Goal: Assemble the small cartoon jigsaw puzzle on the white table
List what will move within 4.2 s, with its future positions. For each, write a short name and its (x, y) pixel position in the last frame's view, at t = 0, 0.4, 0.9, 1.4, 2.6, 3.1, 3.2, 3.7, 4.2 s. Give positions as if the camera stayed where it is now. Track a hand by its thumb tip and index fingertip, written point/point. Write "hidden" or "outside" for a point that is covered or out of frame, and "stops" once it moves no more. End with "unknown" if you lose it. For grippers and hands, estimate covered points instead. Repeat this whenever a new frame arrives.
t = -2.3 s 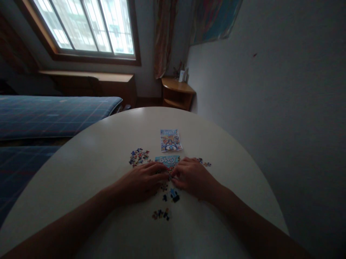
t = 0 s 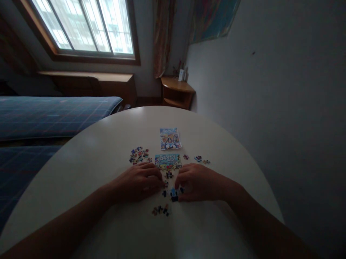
right hand: (180, 198)/(178, 194) (177, 196)/(176, 191) (172, 185)/(175, 181) (173, 185)/(173, 183) (173, 181)/(174, 183) (175, 183)/(169, 184) (177, 184)/(168, 183) (177, 204)/(176, 189) (175, 201)/(174, 189)

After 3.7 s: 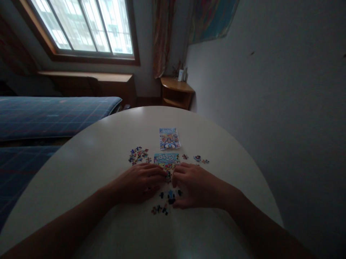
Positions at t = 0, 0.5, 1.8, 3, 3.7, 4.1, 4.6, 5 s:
blue and white puzzle piece: (198, 158) (198, 158) (196, 159) (174, 184) (174, 186) (176, 186) (184, 176) (194, 174)
left hand: (159, 186)/(168, 183) (157, 186)/(169, 183) (153, 188)/(167, 180) (163, 221)/(176, 205) (163, 219)/(174, 205) (164, 217)/(174, 205) (157, 199)/(166, 192) (147, 184)/(148, 187)
right hand: (177, 204)/(175, 188) (174, 200)/(173, 189) (198, 161)/(194, 158) (178, 185)/(175, 182) (180, 186)/(177, 185) (182, 186)/(179, 184) (191, 177)/(185, 177) (198, 173)/(194, 174)

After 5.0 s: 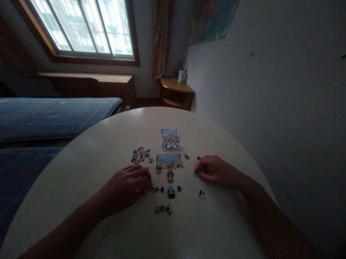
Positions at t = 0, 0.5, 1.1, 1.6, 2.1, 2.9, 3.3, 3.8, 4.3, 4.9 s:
left hand: (149, 184)/(151, 187) (143, 168)/(146, 166) (145, 169)/(146, 168) (143, 167)/(144, 169) (143, 167)/(144, 169) (147, 169)/(153, 160) (146, 169)/(152, 160) (148, 169)/(153, 161) (152, 182)/(163, 174) (152, 183)/(164, 175)
right hand: (200, 173)/(196, 174) (187, 166)/(182, 158) (189, 166)/(184, 157) (188, 166)/(184, 158) (188, 166)/(183, 158) (188, 167)/(183, 158) (188, 167)/(183, 159) (188, 167)/(183, 159) (184, 169)/(178, 163) (178, 182)/(171, 181)

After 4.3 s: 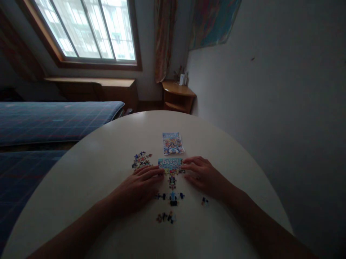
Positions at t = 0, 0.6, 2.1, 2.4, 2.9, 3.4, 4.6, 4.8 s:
yellow patterned puzzle piece: hidden hidden hidden hidden (143, 158) (165, 177) (169, 177) (169, 177)
left hand: (154, 188)/(165, 179) (154, 189)/(166, 181) (142, 158)/(143, 159) (143, 158)/(143, 158) (142, 160)/(143, 160) (165, 177)/(165, 181) (166, 182)/(170, 183) (167, 181)/(169, 182)
right hand: (186, 175)/(180, 168) (180, 189)/(173, 187) (191, 170)/(185, 169) (191, 170)/(186, 169) (190, 170)/(186, 169) (179, 183)/(173, 180) (178, 186)/(173, 185) (178, 186)/(173, 185)

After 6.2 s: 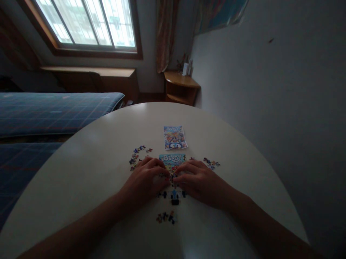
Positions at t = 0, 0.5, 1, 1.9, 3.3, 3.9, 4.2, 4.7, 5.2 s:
right hand: (180, 185)/(174, 183) (180, 184)/(175, 183) (180, 185)/(173, 182) (179, 185)/(173, 183) (179, 185)/(174, 182) (179, 185)/(175, 182) (178, 184)/(175, 181) (181, 183)/(177, 176) (180, 183)/(176, 177)

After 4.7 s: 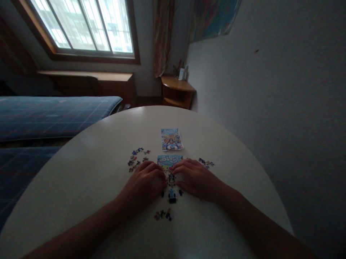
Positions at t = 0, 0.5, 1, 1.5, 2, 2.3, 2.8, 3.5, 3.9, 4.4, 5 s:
left hand: (164, 181)/(165, 180) (164, 179)/(165, 177) (165, 178)/(165, 176) (166, 178)/(167, 178) (165, 179)/(169, 178) (165, 178)/(168, 177) (153, 169)/(157, 164) (149, 164)/(154, 159) (137, 157)/(138, 155) (147, 162)/(149, 158) (147, 166)/(148, 161)
right hand: (178, 183)/(173, 176) (177, 182)/(173, 177) (176, 183)/(173, 178) (176, 183)/(173, 180) (176, 182)/(173, 180) (177, 181)/(173, 180) (179, 178)/(176, 173) (200, 162)/(197, 159) (203, 166)/(199, 164) (201, 164)/(197, 161) (201, 164)/(196, 161)

